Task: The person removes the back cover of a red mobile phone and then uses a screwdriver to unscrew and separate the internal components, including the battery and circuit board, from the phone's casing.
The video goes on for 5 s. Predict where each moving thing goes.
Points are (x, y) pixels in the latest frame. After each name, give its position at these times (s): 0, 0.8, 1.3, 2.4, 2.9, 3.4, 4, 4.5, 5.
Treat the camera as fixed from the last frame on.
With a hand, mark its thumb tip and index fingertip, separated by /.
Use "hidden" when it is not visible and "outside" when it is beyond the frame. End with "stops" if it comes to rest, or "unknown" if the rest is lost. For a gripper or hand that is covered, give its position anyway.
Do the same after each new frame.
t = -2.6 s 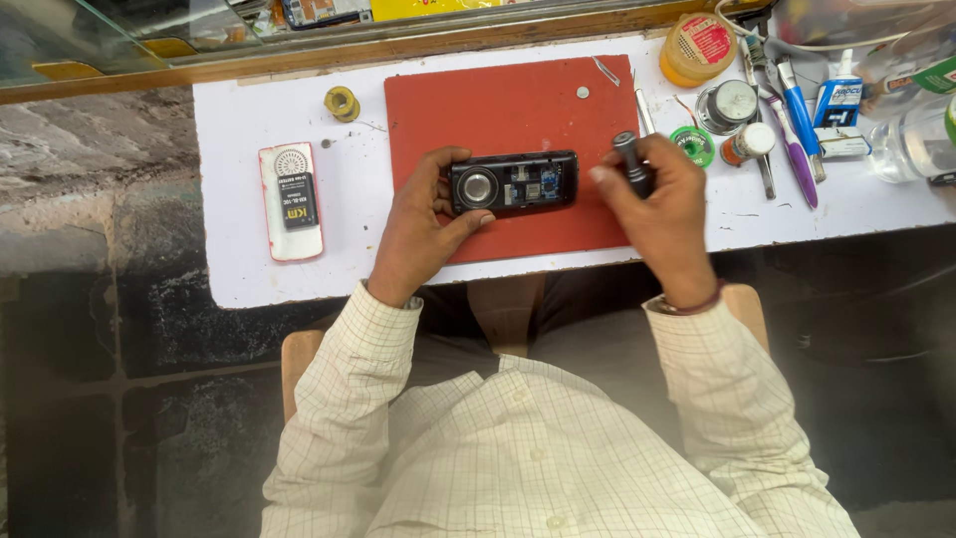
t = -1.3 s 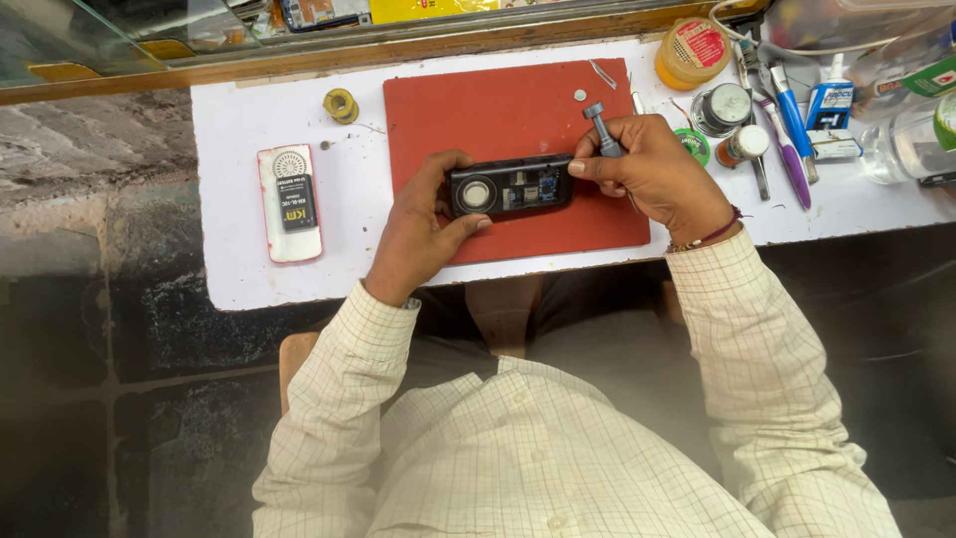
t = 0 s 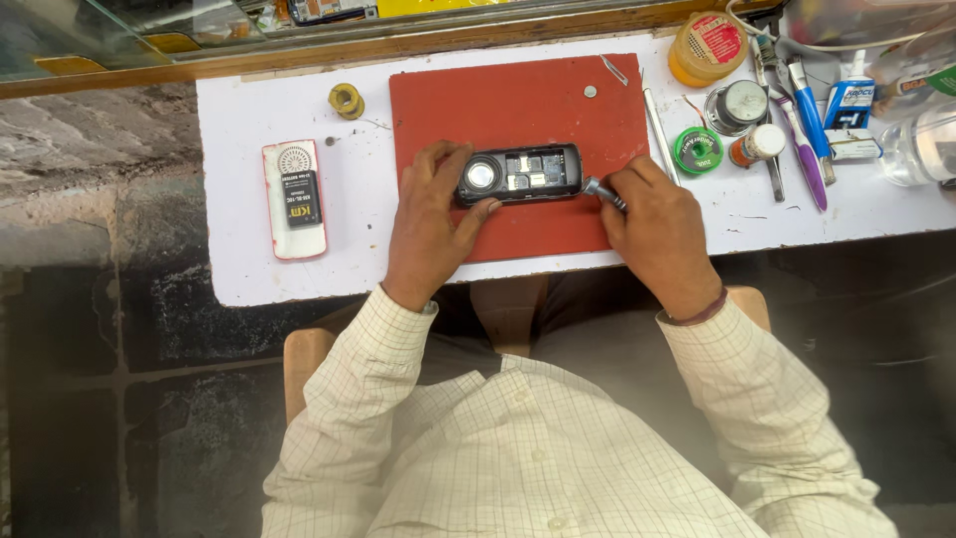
black mobile phone body: (518, 173) (513, 173) (510, 173) (512, 170) (511, 150) (529, 105) (531, 106) (565, 100) (573, 103)
grey screwdriver: (605, 194) (335, 127) (632, 15) (672, 77) (689, 74) stops
phone front frame with keypad: hidden hidden hidden hidden hidden hidden (514, 138) (516, 124) (348, 139)
left hand: (495, 204)/(468, 144) (479, 213)/(465, 161) (486, 210)/(454, 135) (489, 209)/(444, 127) (499, 161)/(444, 88) (513, 105)/(499, 49) (496, 116)/(489, 49) (493, 96)/(483, 34) (274, 98)/(306, 62)
right hand: (608, 198)/(611, 189) (351, 131)/(350, 118) (624, 8)/outside (673, 92)/(689, 90) (523, 187)/(518, 121) (533, 154)/(547, 79) (543, 144)/(543, 80) (606, 107)/(565, 71) (620, 97)/(559, 95)

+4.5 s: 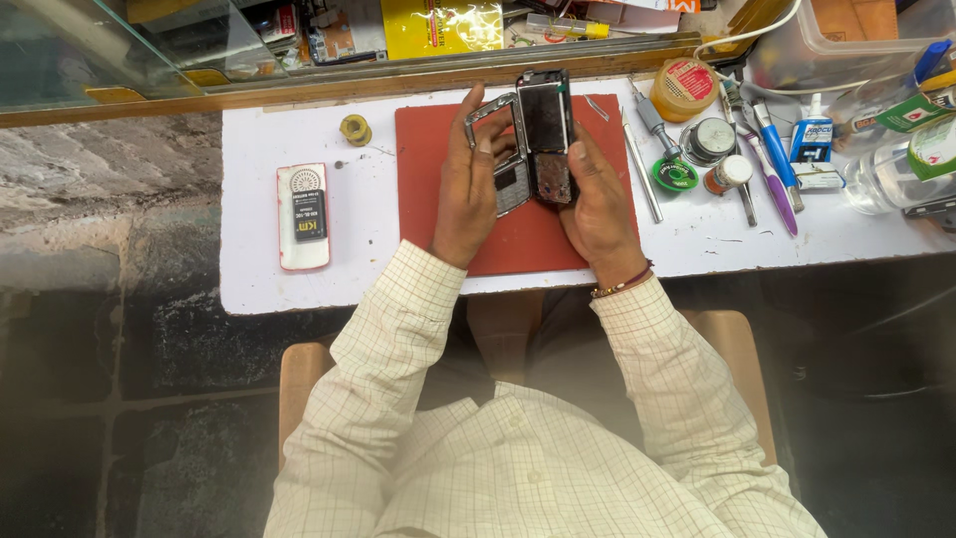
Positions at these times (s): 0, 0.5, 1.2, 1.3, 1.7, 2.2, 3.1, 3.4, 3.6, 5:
black mobile phone body: (548, 139) (556, 142) (553, 142) (553, 143) (551, 144) (552, 141) (535, 142) (536, 143) (533, 144) (493, 149)
phone front frame with keypad: (499, 154) (354, 164) (245, 167) (242, 170) (253, 164) (255, 163) stops
left hand: (484, 134)/(476, 83) (292, 131)/(322, 103) (221, 124)/(245, 132) (222, 122)/(244, 134) (225, 124)/(230, 127) (280, 127)/(274, 113) (537, 189)/(516, 129) (537, 188)/(519, 129) (526, 186)/(507, 119) (446, 125)/(477, 89)
right hand: (583, 145)/(549, 115) (597, 137)/(544, 135) (593, 137)/(541, 135) (593, 136)/(540, 135) (593, 137)/(540, 135) (592, 147)/(546, 129) (548, 172)/(545, 115) (546, 173)/(544, 115) (536, 186)/(544, 122) (489, 215)/(505, 158)

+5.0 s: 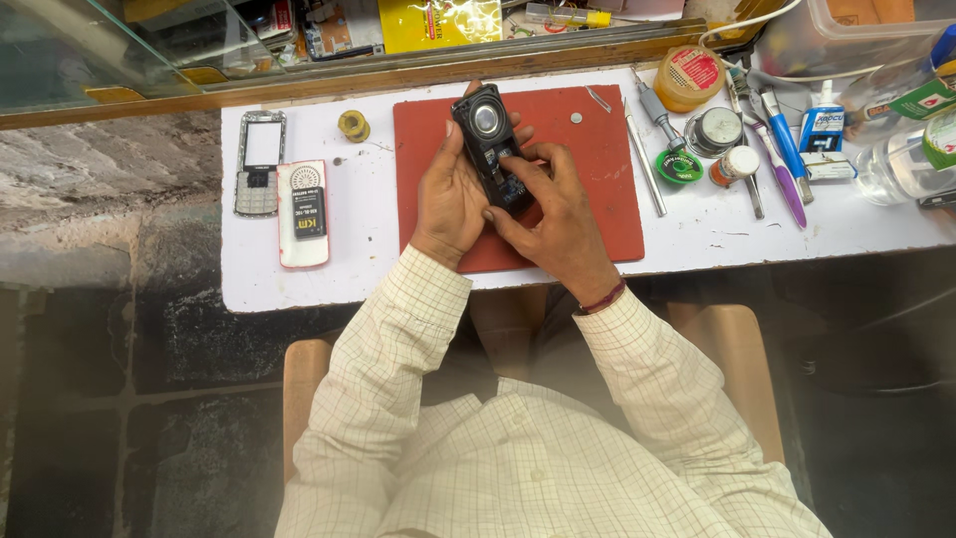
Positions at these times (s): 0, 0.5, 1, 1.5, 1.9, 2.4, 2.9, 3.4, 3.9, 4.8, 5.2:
black mobile phone body: (493, 148) (515, 142) (533, 141) (532, 140) (538, 135) (538, 131) (535, 137) (522, 143) (492, 138) (482, 138) (481, 135)
silver keypad dome sheet: hidden hidden (548, 177) (550, 176) (557, 174) (557, 175) (557, 176) (539, 183) (501, 177) (490, 178) (490, 176)
left hand: (446, 125)/(477, 88) (457, 126)/(475, 86) (507, 145)/(484, 93) (515, 153)/(482, 106) (513, 165)/(487, 130) (538, 202)/(530, 200) (525, 168)/(515, 156) (510, 123)/(478, 81) (475, 108)/(501, 101) (428, 96)/(499, 103) (426, 93)/(499, 102)
right hand: (489, 214)/(504, 157) (525, 186)/(519, 152) (577, 164)/(532, 151) (580, 161)/(540, 144) (587, 159)/(553, 140) (590, 155)/(553, 144) (587, 153)/(549, 141) (570, 162)/(532, 146) (551, 181)/(539, 161) (749, 184)/(766, 182) (769, 155)/(783, 163)

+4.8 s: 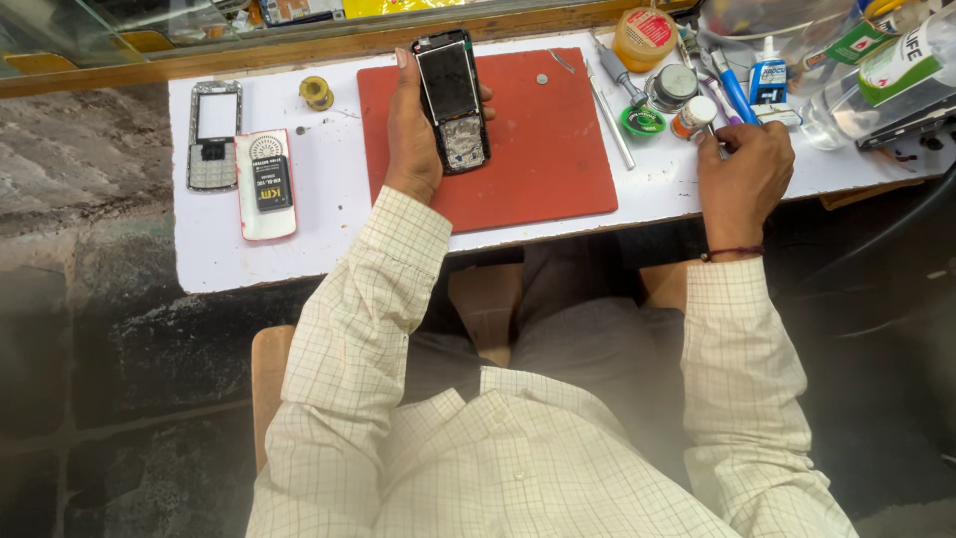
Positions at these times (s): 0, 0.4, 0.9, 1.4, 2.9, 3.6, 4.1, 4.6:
small metal pry blade: hidden hidden hidden (731, 42) (494, 123) (489, 101) (492, 118) (506, 116)
left hand: (396, 57)/(467, 67) (395, 53)/(467, 66) (392, 52)/(468, 62) (381, 49)/(460, 46) (378, 46)/(468, 33) (383, 44)/(472, 35) (395, 45)/(478, 48) (397, 44)/(477, 47)
right hand: (708, 142)/(723, 138) (723, 112)/(737, 118) (712, 50)/(717, 52) (729, 38)/(729, 28) (504, 131)/(499, 122) (478, 124)/(471, 107) (473, 125)/(479, 110) (475, 123)/(483, 111)

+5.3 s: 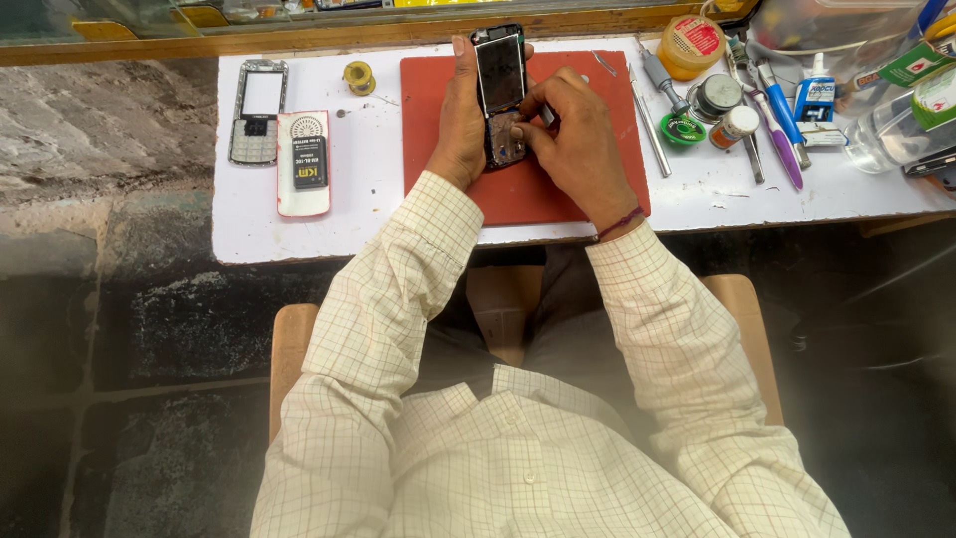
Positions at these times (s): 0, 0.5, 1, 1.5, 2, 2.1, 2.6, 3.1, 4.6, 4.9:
silver keypad dome sheet: (506, 138) (506, 139) (531, 171) (359, 126) (348, 150) stops
small metal pry blade: (547, 117) (545, 129) (550, 162) hidden hidden hidden (570, 134) (531, 134) (530, 133) (514, 146)
left hand: (454, 43)/(528, 55) (456, 43)/(527, 57) (444, 42)/(517, 55) (463, 64)/(512, 72) (446, 44)/(517, 63) (447, 45)/(515, 67) (439, 43)/(520, 53) (439, 42)/(520, 51) (425, 45)/(493, 49) (434, 46)/(492, 52)
right hand: (516, 131)/(529, 115) (528, 131)/(528, 124) (537, 181)/(545, 166) (368, 107)/(371, 104) (360, 107)/(361, 111) (355, 111)/(349, 108) (571, 138)/(571, 123) (535, 141)/(537, 129) (535, 139)/(535, 139) (518, 148)/(521, 144)

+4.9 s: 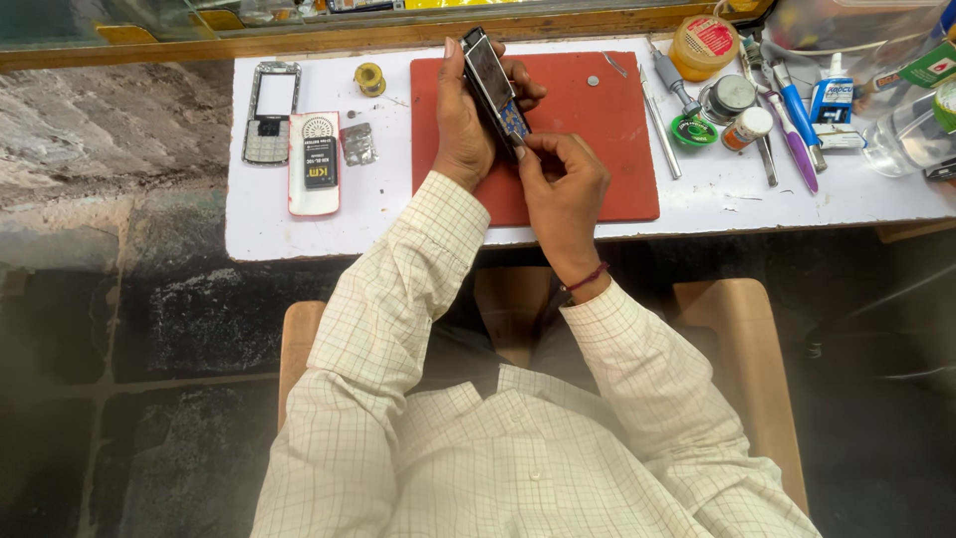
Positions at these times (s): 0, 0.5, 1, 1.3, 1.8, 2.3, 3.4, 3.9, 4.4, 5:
black mobile phone body: (494, 94) (500, 88) (502, 92) (501, 90) (525, 109) (524, 109) (525, 111) (525, 111) (521, 108) (516, 100)
small metal pry blade: (520, 146) (524, 135) (531, 128) (544, 103) (571, 51) (554, 59) (552, 53) (547, 59) (545, 42) (684, 85)
left hand: (442, 46)/(499, 52) (459, 46)/(501, 50) (474, 48)/(489, 61) (447, 46)/(519, 37) (484, 50)/(551, 75) (488, 54)/(554, 80) (489, 56)/(555, 81) (487, 59)/(555, 90) (479, 49)/(544, 80) (478, 39)/(539, 65)
right hand: (524, 148)/(527, 144) (520, 151)/(524, 149) (525, 142)/(529, 150) (535, 140)/(536, 131) (584, 55)/(582, 46) (575, 68)/(568, 54) (573, 62)/(562, 53) (561, 59)/(551, 43) (558, 44)/(557, 30) (679, 90)/(693, 85)

